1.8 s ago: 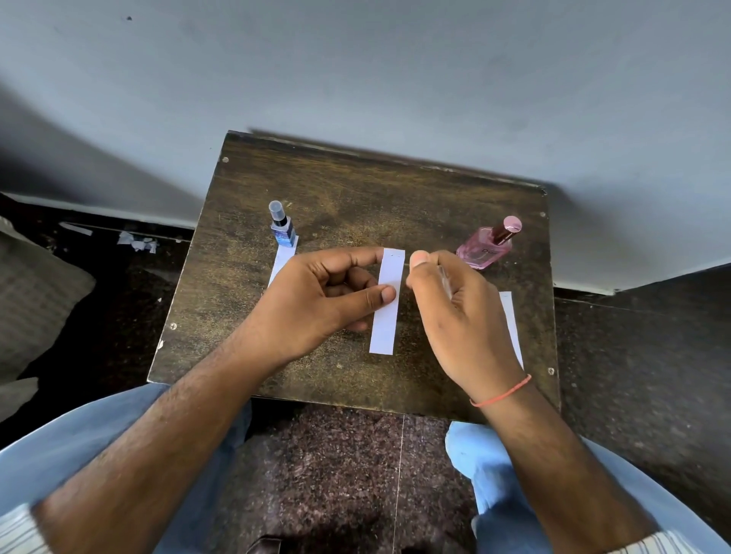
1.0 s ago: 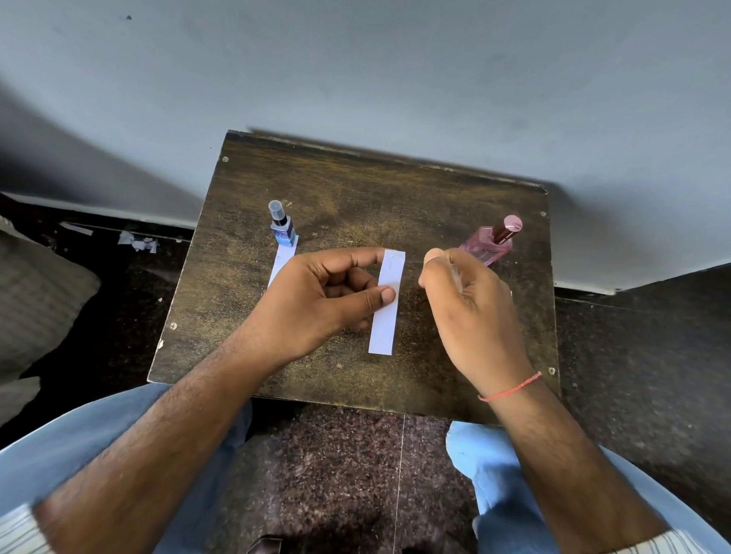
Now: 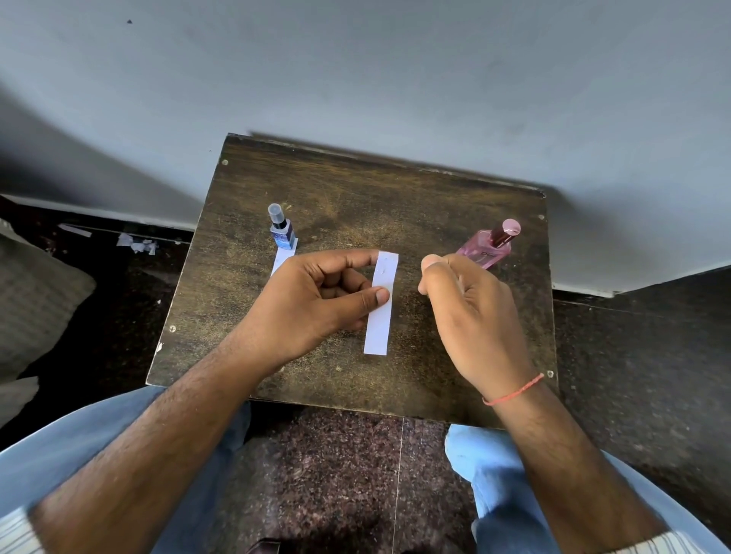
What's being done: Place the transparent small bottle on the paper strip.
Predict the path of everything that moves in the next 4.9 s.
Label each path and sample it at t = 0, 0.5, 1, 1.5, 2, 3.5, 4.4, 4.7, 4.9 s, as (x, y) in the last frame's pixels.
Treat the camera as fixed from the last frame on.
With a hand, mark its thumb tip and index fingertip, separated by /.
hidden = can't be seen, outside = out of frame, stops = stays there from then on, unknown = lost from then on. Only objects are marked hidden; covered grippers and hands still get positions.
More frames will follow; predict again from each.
transparent small bottle: hidden hidden (448, 287) (441, 297) (429, 290) (415, 303) (412, 288) (395, 270) (387, 260)
metallic pink bottle cap: hidden hidden hidden hidden (342, 265) (388, 250) (398, 262) (391, 242) (395, 232)
left hand: (379, 294)/(385, 257) (381, 301)/(384, 264) (380, 292)/(384, 257) (376, 285)/(377, 251) (354, 275)/(352, 241) (382, 254)/(386, 248) (404, 289)/(405, 256) (359, 281)/(355, 253) (361, 326)/(359, 279)
right hand: (433, 260)/(436, 301) (426, 263)/(428, 304) (401, 273)/(412, 296) (389, 296)/(392, 305) (382, 289)/(385, 296) (401, 309)/(398, 303) (398, 293)/(394, 265) (388, 276)/(388, 249) (383, 268)/(389, 237)

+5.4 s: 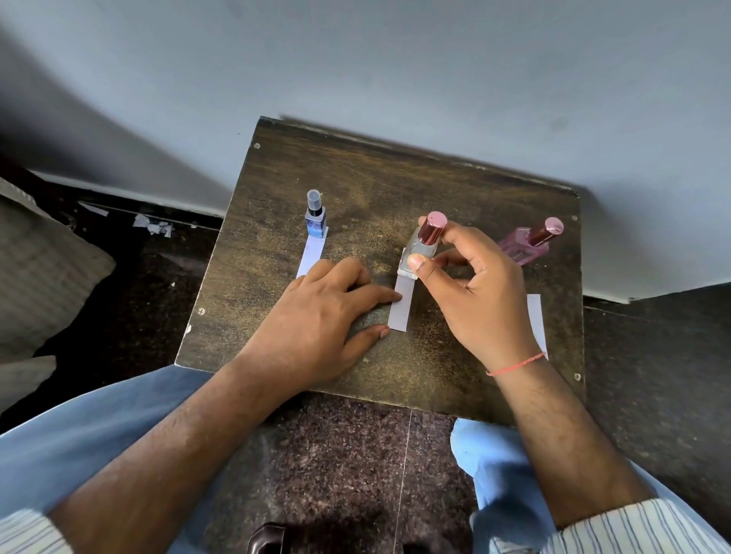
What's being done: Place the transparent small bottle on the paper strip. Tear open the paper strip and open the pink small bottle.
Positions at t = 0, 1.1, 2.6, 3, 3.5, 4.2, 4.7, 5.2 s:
bunch of white paper strips: (538, 327) (538, 327) (590, 326) (576, 310) (498, 313) (475, 305) (468, 307) (485, 302)
left hand: (391, 326)/(398, 285) (409, 333)/(417, 293) (493, 333)/(507, 291) (470, 327)/(483, 294) (446, 341)/(455, 333) (433, 336)/(442, 327) (443, 330)/(456, 304) (442, 302)/(454, 301)
right hand: (420, 256)/(428, 227) (430, 264)/(442, 216) (569, 311)/(599, 279) (555, 301)/(569, 273) (499, 305)/(484, 277) (484, 295)/(471, 262) (479, 298)/(464, 263) (484, 303)/(465, 283)

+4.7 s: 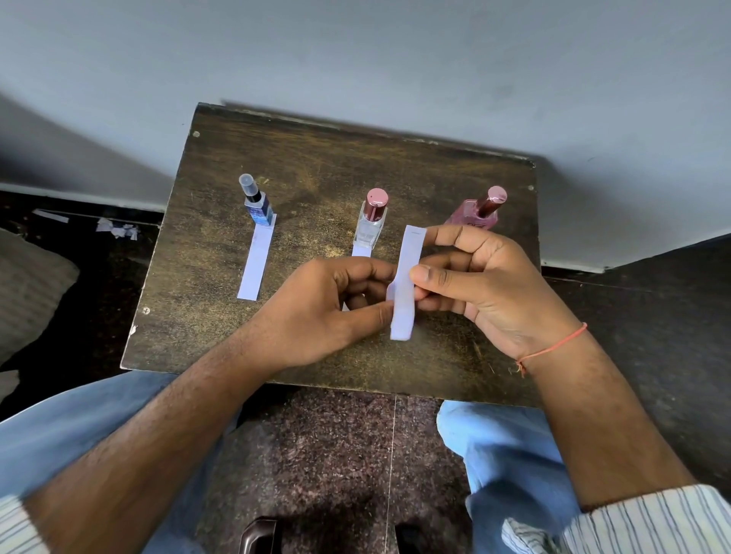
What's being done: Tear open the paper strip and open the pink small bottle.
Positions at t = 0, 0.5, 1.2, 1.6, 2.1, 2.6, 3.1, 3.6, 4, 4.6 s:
bunch of white paper strips: (405, 283) (422, 277) (436, 306) (433, 314) (451, 325) (464, 339) (490, 342) (481, 333) (478, 332) (487, 326)
white paper strip: (391, 291) (398, 289) (407, 286) (394, 303) (394, 279) (393, 256) (407, 282) (417, 316) (419, 325) (423, 322)
left hand: (395, 310)/(407, 283) (393, 282)/(406, 280) (416, 298)/(419, 273) (406, 277)/(418, 264) (392, 269)/(401, 263) (376, 255)/(381, 252) (407, 262)/(411, 262) (431, 294)/(431, 290) (430, 297)/(430, 297) (426, 294)/(424, 295)
right hand: (424, 274)/(413, 241) (429, 278)/(415, 260) (440, 270)/(434, 243) (427, 277)/(429, 247) (434, 290)/(417, 251) (441, 299)/(430, 253) (483, 303)/(466, 282) (467, 296)/(457, 265) (455, 289)/(457, 280) (473, 286)/(468, 271)

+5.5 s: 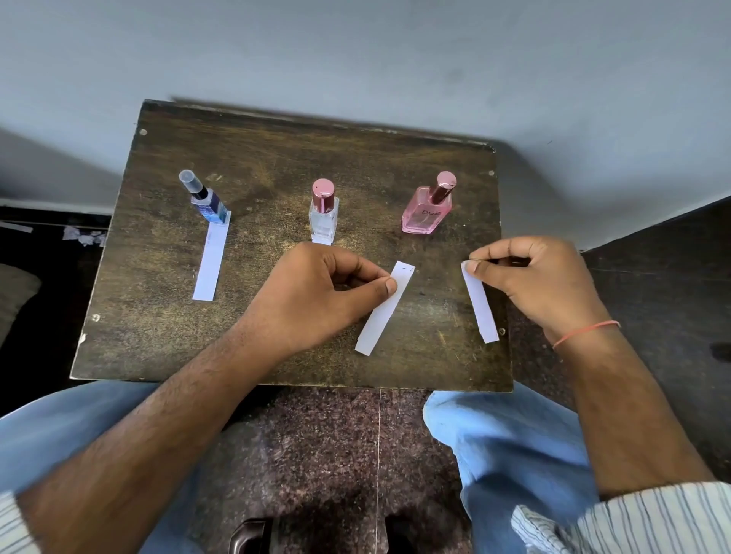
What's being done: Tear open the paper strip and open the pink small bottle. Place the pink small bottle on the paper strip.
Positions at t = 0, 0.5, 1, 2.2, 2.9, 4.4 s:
pink small bottle: (426, 211) (426, 211) (426, 211) (426, 211) (452, 212) (450, 304)
metallic pink bottle cap: (443, 186) (443, 186) (443, 186) (443, 186) (483, 166) hidden
white paper strip: (385, 308) (381, 305) (384, 307) (379, 305) (387, 303) (419, 271)
left hand: (385, 283)/(384, 288) (380, 284)/(379, 287) (385, 287)/(383, 290) (375, 276)/(375, 286) (382, 275)/(382, 286) (406, 243)/(421, 257)
right hand: (464, 262)/(471, 258) (481, 259)/(486, 256) (484, 258)/(499, 249) (440, 225)/(442, 186) (464, 208)/(463, 182) (417, 266)/(398, 274)

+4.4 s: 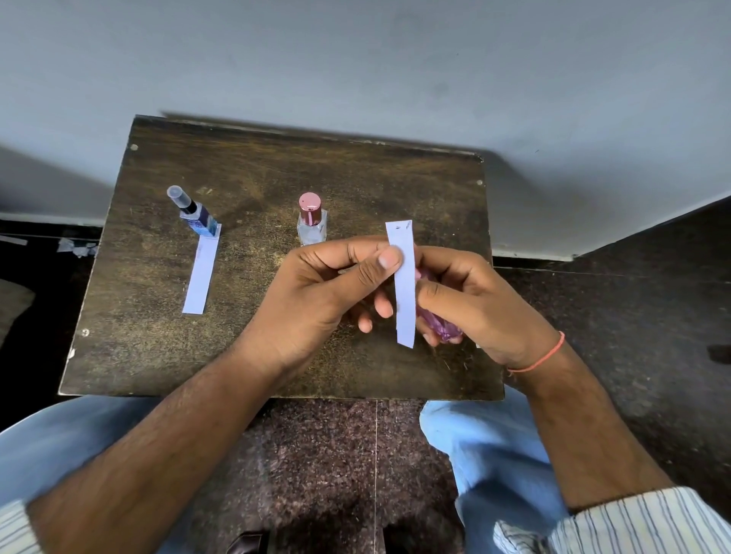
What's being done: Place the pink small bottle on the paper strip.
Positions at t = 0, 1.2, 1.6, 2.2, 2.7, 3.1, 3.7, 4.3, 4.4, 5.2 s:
pink small bottle: (437, 314) (467, 277) (463, 285) (450, 282) (451, 265) (442, 273) (438, 284) (440, 298) (434, 296) (452, 251)
white paper strip: (404, 283) (405, 302) (395, 293) (388, 292) (380, 291) (378, 290) (383, 297) (370, 292) (369, 294) (410, 281)
left hand: (390, 256)/(407, 269) (397, 280)/(407, 280) (397, 287)/(404, 289) (392, 287)/(395, 293) (386, 287)/(385, 292) (386, 286)/(387, 292) (386, 289)/(388, 294) (378, 288)/(378, 295) (377, 291)/(379, 300) (354, 330)/(362, 303)
right hand: (403, 278)/(386, 285) (415, 268)/(418, 263) (435, 224)/(424, 251) (437, 217)/(429, 257) (408, 238)/(425, 256) (416, 229)/(426, 250) (425, 241)/(425, 254) (394, 265)/(390, 273) (388, 265)/(389, 277) (427, 255)/(441, 273)

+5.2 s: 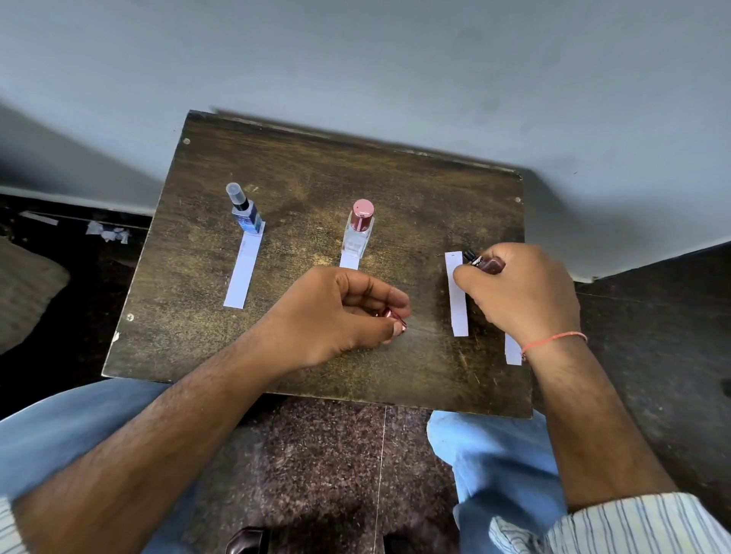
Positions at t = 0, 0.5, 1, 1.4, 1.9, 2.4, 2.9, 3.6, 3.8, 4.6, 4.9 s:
pink small bottle: (492, 266) (492, 270) (506, 274) (500, 283) (493, 291) (488, 294) (532, 238) (498, 235) (487, 241) (471, 256) (473, 256)
metallic pink bottle cap: (394, 321) (406, 323) (426, 319) (442, 293) (437, 260) (447, 275) (532, 204) (519, 209) (505, 213) (491, 238) (492, 238)
white paper strip: (457, 294) (458, 297) (467, 298) (476, 300) (476, 300) (476, 300) (476, 300) (465, 289) (464, 292) (459, 296) (459, 296)
left hand: (391, 336)/(400, 310) (401, 323)/(407, 306) (420, 314)/(425, 296) (435, 295)/(435, 271) (437, 264)/(427, 240) (453, 288)/(450, 250) (473, 335)/(472, 277) (475, 362)/(468, 301) (475, 370)/(469, 306) stops
right hand: (465, 268)/(478, 287) (461, 269)/(478, 274) (470, 267)/(490, 274) (476, 292)/(476, 270) (476, 306)/(463, 275) (470, 307)/(461, 272) (520, 247)/(537, 216) (497, 240)/(511, 211) (488, 245)/(500, 215) (476, 266)/(483, 235) (477, 265)/(483, 230)

